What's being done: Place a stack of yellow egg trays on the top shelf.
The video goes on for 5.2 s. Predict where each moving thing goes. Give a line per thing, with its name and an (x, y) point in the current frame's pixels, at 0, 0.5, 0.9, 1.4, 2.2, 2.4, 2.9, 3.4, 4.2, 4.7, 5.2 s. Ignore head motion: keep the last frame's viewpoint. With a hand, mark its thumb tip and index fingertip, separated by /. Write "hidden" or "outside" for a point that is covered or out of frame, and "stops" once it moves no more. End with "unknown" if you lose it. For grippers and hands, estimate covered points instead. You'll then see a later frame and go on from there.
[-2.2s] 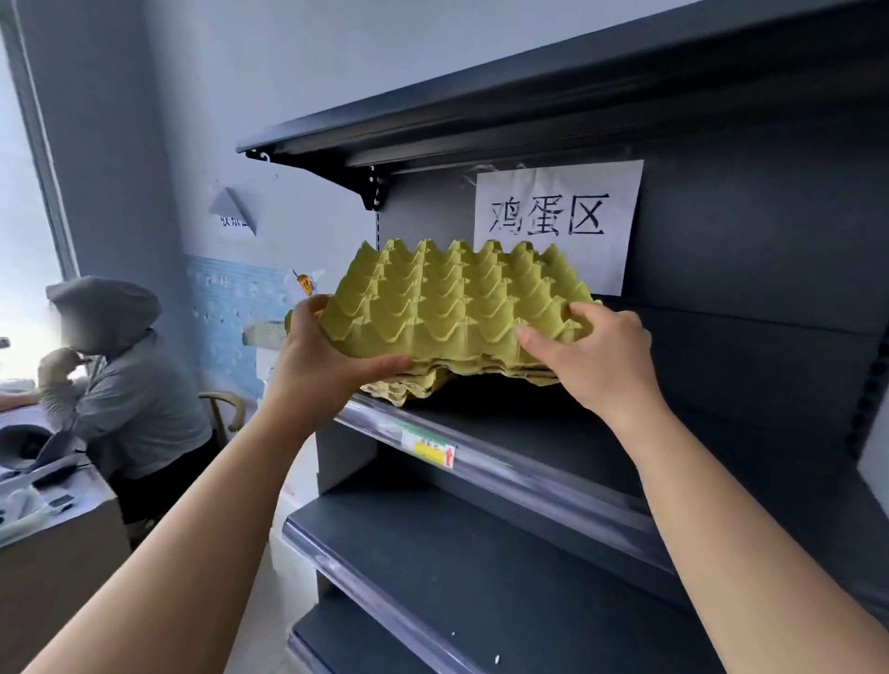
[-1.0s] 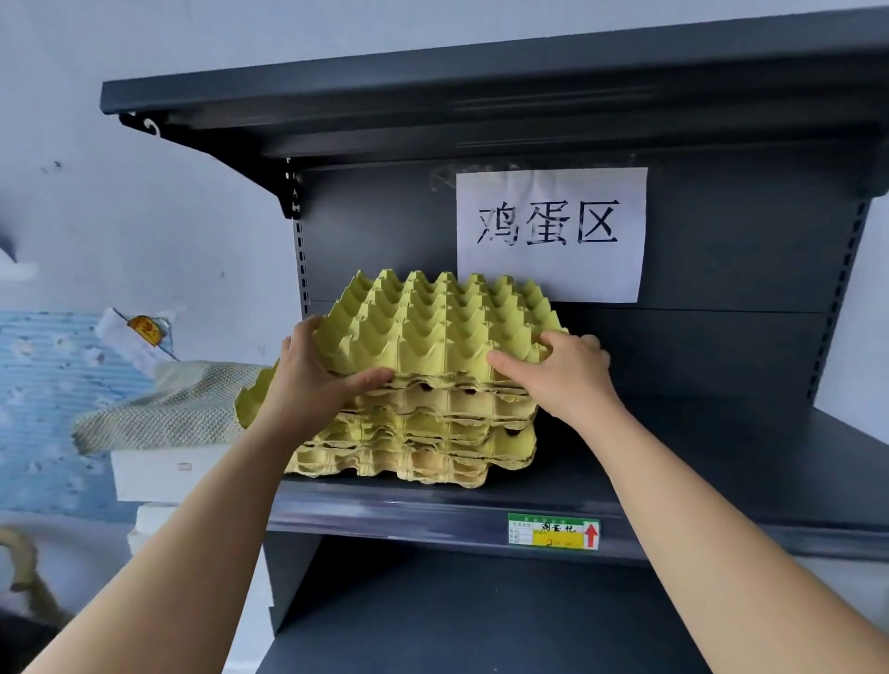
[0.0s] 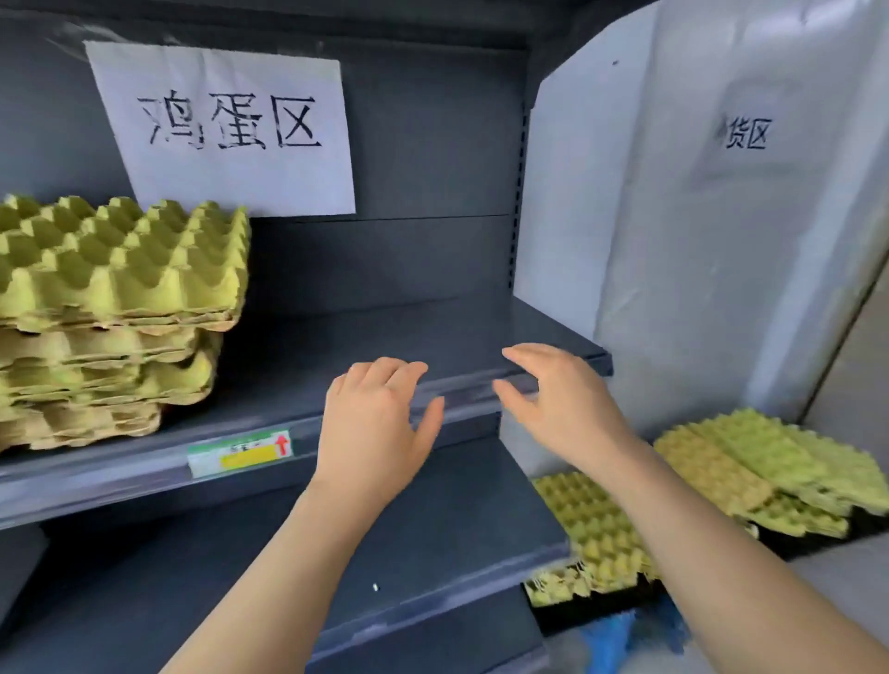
stack of yellow egg trays: (590, 525) (590, 525) (590, 525) (590, 525) (594, 526) (598, 518) (596, 492) (619, 430) (669, 295) (507, 269) (221, 226)
left hand: (432, 404)/(417, 380) (685, 470)/(667, 451) (714, 457)/(697, 445) (663, 474)/(645, 468) (632, 553)/(573, 523) (638, 539)/(574, 510) (626, 518)/(569, 486) (669, 464)/(605, 433) (751, 362)/(700, 312) (574, 356)/(440, 280) (225, 313)/outside
right hand: (498, 379)/(504, 348) (760, 448)/(757, 431) (781, 446)/(778, 433) (712, 459)/(707, 454) (654, 537)/(652, 513) (654, 525)/(654, 506) (650, 488)/(653, 471) (687, 434)/(684, 414) (751, 306)/(735, 287) (599, 282)/(582, 254) (348, 228)/(347, 195)

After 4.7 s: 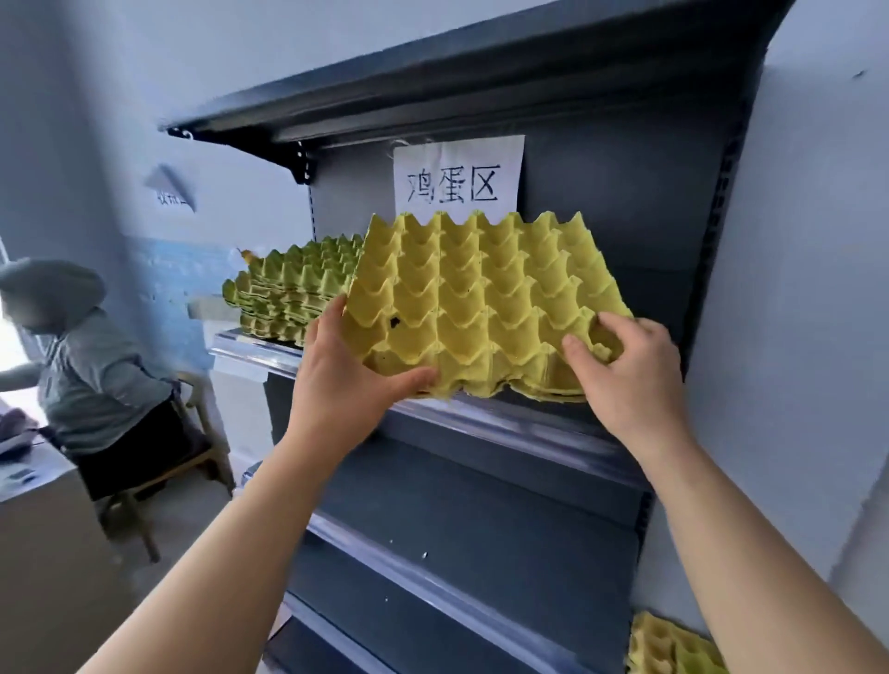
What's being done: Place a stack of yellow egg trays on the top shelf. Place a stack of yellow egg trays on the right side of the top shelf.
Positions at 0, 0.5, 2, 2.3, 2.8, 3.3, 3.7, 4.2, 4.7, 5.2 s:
stack of yellow egg trays: (483, 303) (350, 249) (330, 250) (318, 249) (330, 249) stops
stack of yellow egg trays: (694, 656) (694, 656) (694, 656) (694, 656) (694, 656) (694, 656) (694, 656) (694, 656) (694, 656) outside
left hand: (441, 374)/(346, 285) (296, 285)/(236, 234) (255, 255)/(244, 223) (256, 256)/(257, 235) (361, 388)/(383, 373) outside/(679, 649) outside outside outside outside
right hand: (566, 337)/(598, 310) (393, 255)/(420, 235) (313, 252)/(352, 243) (308, 260)/(337, 244) (414, 402)/(439, 389) outside outside outside outside outside

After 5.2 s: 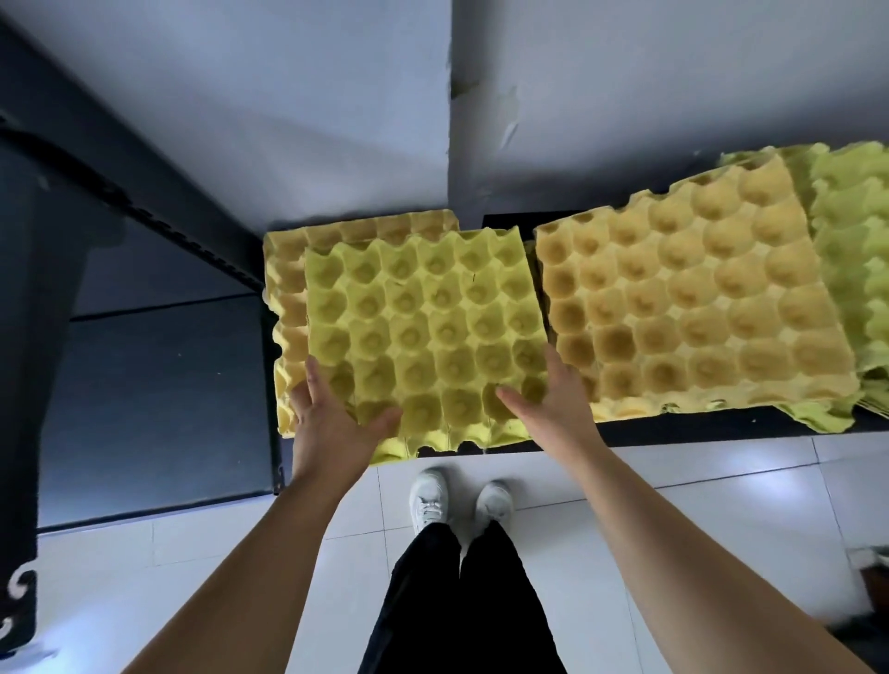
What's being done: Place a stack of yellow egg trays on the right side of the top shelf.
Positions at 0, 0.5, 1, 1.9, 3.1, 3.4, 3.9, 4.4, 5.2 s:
stack of yellow egg trays: (426, 341) (547, 287) (664, 283) hidden hidden hidden hidden hidden hidden
left hand: (401, 410)/(311, 351) (520, 382)/(401, 312) (644, 377)/(539, 325) unknown
right hand: (492, 388)/(535, 344) (657, 338)/(714, 297) (782, 330)/(851, 276) unknown

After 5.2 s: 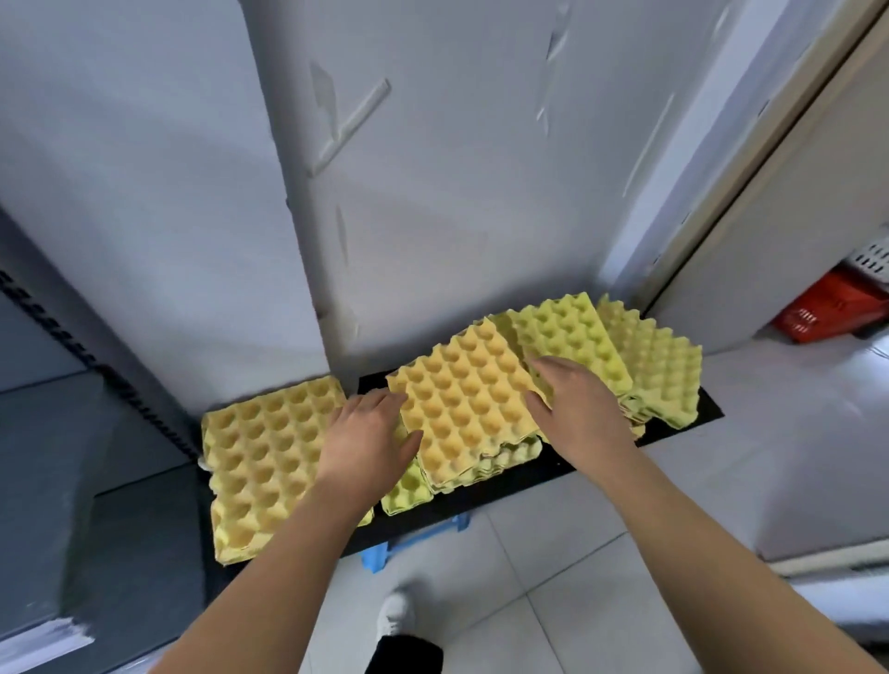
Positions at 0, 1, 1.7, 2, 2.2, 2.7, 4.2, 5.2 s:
stack of orange-yellow egg trays: (465, 399) (465, 384) (462, 369) (464, 367) (464, 346) (448, 237) hidden hidden
left hand: (419, 428)/(405, 389) (478, 457)/(427, 436) (465, 416)/(392, 398) (466, 413)/(397, 393) (466, 399)/(387, 374) (437, 317)/(323, 262) unknown
right hand: (527, 389)/(527, 361) (510, 416)/(523, 377) (507, 387)/(518, 355) (517, 379)/(519, 354) (518, 366)/(523, 337) (525, 294)/(540, 249) unknown

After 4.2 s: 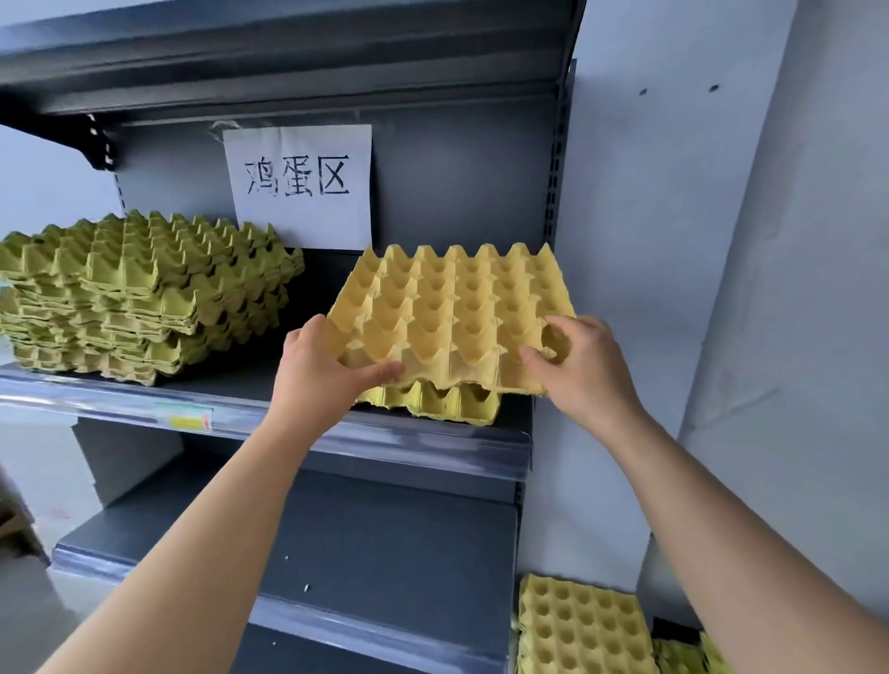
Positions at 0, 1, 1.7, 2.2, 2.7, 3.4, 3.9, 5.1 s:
stack of orange-yellow egg trays: (451, 317) (410, 350) (426, 376) stops
stack of yellow egg trays: outside outside outside outside outside outside outside (823, 509)
left hand: (408, 367)/(355, 331) (379, 376)/(331, 333) (611, 533)/(600, 485) outside/(791, 615) outside/(778, 667) outside outside (836, 597)/(716, 507)
right hand: (522, 345)/(545, 313) (475, 372)/(506, 350) (713, 560)/(738, 546) outside outside outside outside outside

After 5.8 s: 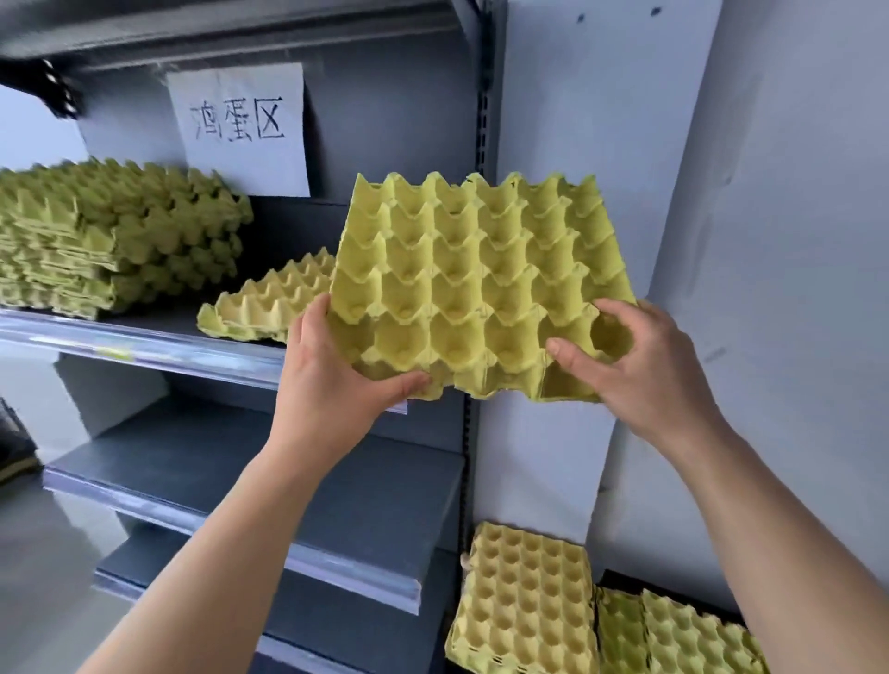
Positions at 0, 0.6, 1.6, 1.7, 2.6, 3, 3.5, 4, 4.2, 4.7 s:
stack of yellow egg trays: (475, 285) (311, 249) (304, 271) (299, 271) (346, 288) hidden hidden hidden hidden hidden
stack of yellow egg trays: outside outside outside outside outside outside outside outside outside (888, 669)
left hand: (431, 378)/(334, 284) (254, 291)/(211, 242) (246, 287)/(232, 268) (244, 285)/(220, 245) (555, 492)/(556, 460) (785, 634)/(770, 587) (862, 651)/(839, 612) outside/(803, 636) outside/(776, 649) outside/(765, 640)
right hand: (547, 344)/(590, 296) (335, 268)/(400, 245) (310, 290)/(373, 262) (304, 284)/(369, 256) (649, 534)/(689, 500) outside outside outside outside outside

